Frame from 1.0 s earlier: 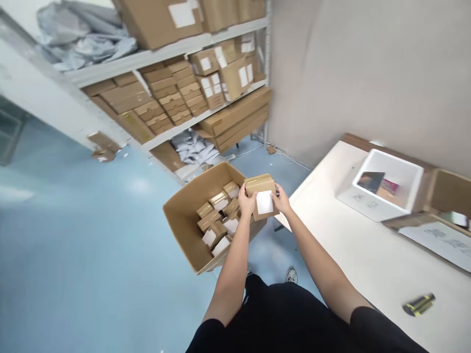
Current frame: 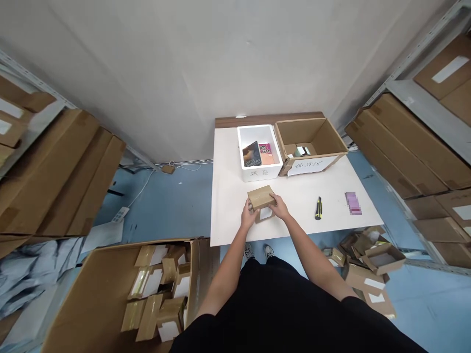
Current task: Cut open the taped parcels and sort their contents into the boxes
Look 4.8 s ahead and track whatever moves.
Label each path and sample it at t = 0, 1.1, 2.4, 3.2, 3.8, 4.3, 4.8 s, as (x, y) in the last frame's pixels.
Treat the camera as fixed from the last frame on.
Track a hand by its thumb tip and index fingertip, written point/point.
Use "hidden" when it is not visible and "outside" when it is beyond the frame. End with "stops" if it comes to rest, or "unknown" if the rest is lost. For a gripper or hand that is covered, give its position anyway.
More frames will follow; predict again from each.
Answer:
small taped cardboard parcel: (262, 202) (271, 193) (285, 204) stops
yellow and black utility knife: (319, 208) (319, 208) (291, 192) (284, 199) (285, 200) (289, 203) (297, 212)
left hand: (259, 210)/(248, 198) (274, 208)/(271, 202) (285, 217)/(275, 196) stops
right hand: (270, 206)/(269, 194) (279, 210)/(276, 199) (292, 199)/(291, 187) (286, 205)/(281, 196) (287, 205)/(282, 199) (290, 210)/(286, 202) (298, 217)/(292, 210)

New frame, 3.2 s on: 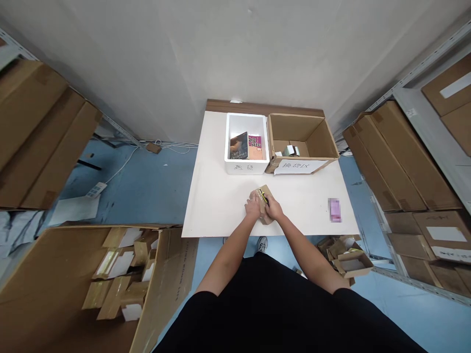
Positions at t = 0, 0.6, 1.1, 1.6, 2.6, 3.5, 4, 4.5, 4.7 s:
small taped cardboard parcel: (263, 205) (263, 205) (264, 203) (266, 204) (257, 201) (253, 203) stops
yellow and black utility knife: (265, 199) (266, 200) (269, 204) (276, 214) (278, 195) (278, 208) stops
left hand: (267, 216)/(260, 194) (267, 216)/(260, 194) (265, 217)/(259, 193) (265, 218)/(259, 195) (266, 217)/(268, 205) (260, 217)/(262, 206) stops
right hand: (266, 206)/(262, 195) (267, 206)/(263, 198) (269, 211)/(267, 202) (275, 219)/(271, 211) (270, 203)/(278, 191) (278, 209)/(278, 211) stops

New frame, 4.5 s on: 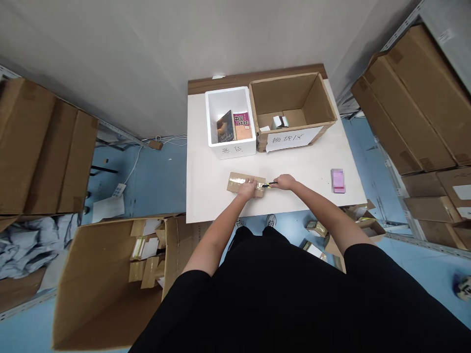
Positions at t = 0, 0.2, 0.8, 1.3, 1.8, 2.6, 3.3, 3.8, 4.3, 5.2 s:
yellow and black utility knife: (273, 184) (274, 185) (274, 186) (272, 186) (270, 199) (273, 204) (272, 190) (266, 180) (265, 177) (252, 169)
left hand: (254, 198)/(257, 185) (254, 199)/(257, 185) (258, 198)/(258, 185) (254, 197)/(257, 186) (255, 197)/(256, 185) (257, 196)/(256, 185) (253, 189)/(249, 181) (246, 188)/(242, 178) (245, 187)/(240, 179) (241, 189)/(237, 181)
right hand: (269, 186)/(276, 187) (270, 188)/(277, 190) (270, 187)/(276, 190) (269, 188)/(275, 191) (266, 191)/(268, 197) (268, 197)/(271, 202) (265, 188)/(270, 190) (258, 181)/(264, 180) (256, 179)/(262, 178) (245, 181)/(251, 172)

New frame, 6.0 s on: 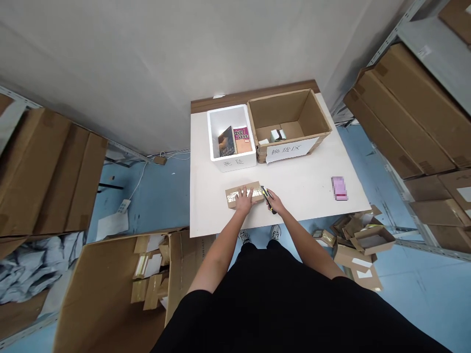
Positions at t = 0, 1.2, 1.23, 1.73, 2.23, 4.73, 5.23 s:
small taped cardboard parcel: (244, 195) (245, 196) (245, 196) (244, 195) (244, 195) (249, 197) (229, 194)
yellow and black utility knife: (268, 199) (271, 191) (269, 191) (267, 194) (267, 194) (268, 190) (250, 193)
left hand: (257, 201)/(252, 187) (255, 198)/(252, 189) (254, 198)/(251, 189) (253, 195)/(250, 184) (253, 193)/(251, 184) (254, 209)/(246, 194) (223, 200)/(220, 197)
right hand: (266, 195)/(266, 190) (265, 193)/(270, 186) (262, 193)/(268, 186) (259, 194)/(266, 189) (258, 195)/(266, 190) (259, 186)/(266, 189) (245, 188)/(248, 191)

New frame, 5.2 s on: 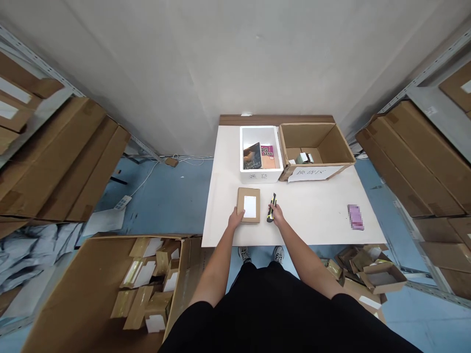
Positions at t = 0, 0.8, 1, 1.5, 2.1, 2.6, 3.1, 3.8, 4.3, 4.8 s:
small taped cardboard parcel: (249, 205) (256, 207) (256, 207) (255, 207) (256, 206) (257, 206) (263, 207) stops
yellow and black utility knife: (272, 207) (269, 214) (262, 204) (254, 200) (256, 203) (268, 215) (288, 217) (288, 209) (288, 218) (291, 223)
left hand: (243, 210)/(238, 206) (256, 213)/(247, 197) (256, 215)/(249, 196) (255, 216)/(250, 195) (255, 216)/(248, 195) (256, 215)/(247, 194) (264, 215)/(251, 199) (270, 216)/(271, 205) (269, 217)/(269, 206) unknown
right hand: (268, 201)/(270, 205) (263, 209)/(265, 209) (258, 205)/(259, 199) (254, 201)/(252, 193) (256, 210)/(254, 197) (270, 221)/(264, 213) (282, 216)/(288, 207) (285, 203)/(285, 202) (286, 210)/(283, 211) (287, 216)/(285, 217)

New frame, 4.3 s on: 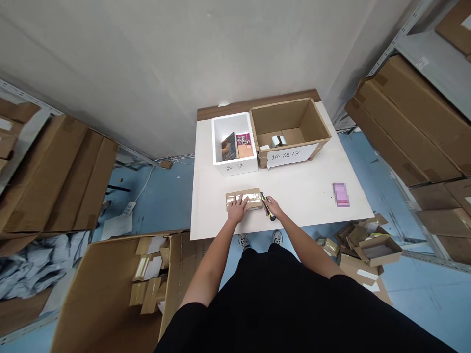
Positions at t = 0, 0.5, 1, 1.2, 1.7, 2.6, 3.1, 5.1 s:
yellow and black utility knife: (267, 206) (269, 211) (264, 203) (263, 198) (248, 182) (263, 197) (261, 207) (286, 207)
right hand: (264, 198)/(262, 200) (264, 204)/(265, 205) (259, 202)/(264, 197) (259, 199)/(263, 194) (242, 186)/(249, 180) (260, 190)/(262, 191) (258, 200)/(258, 200) unknown

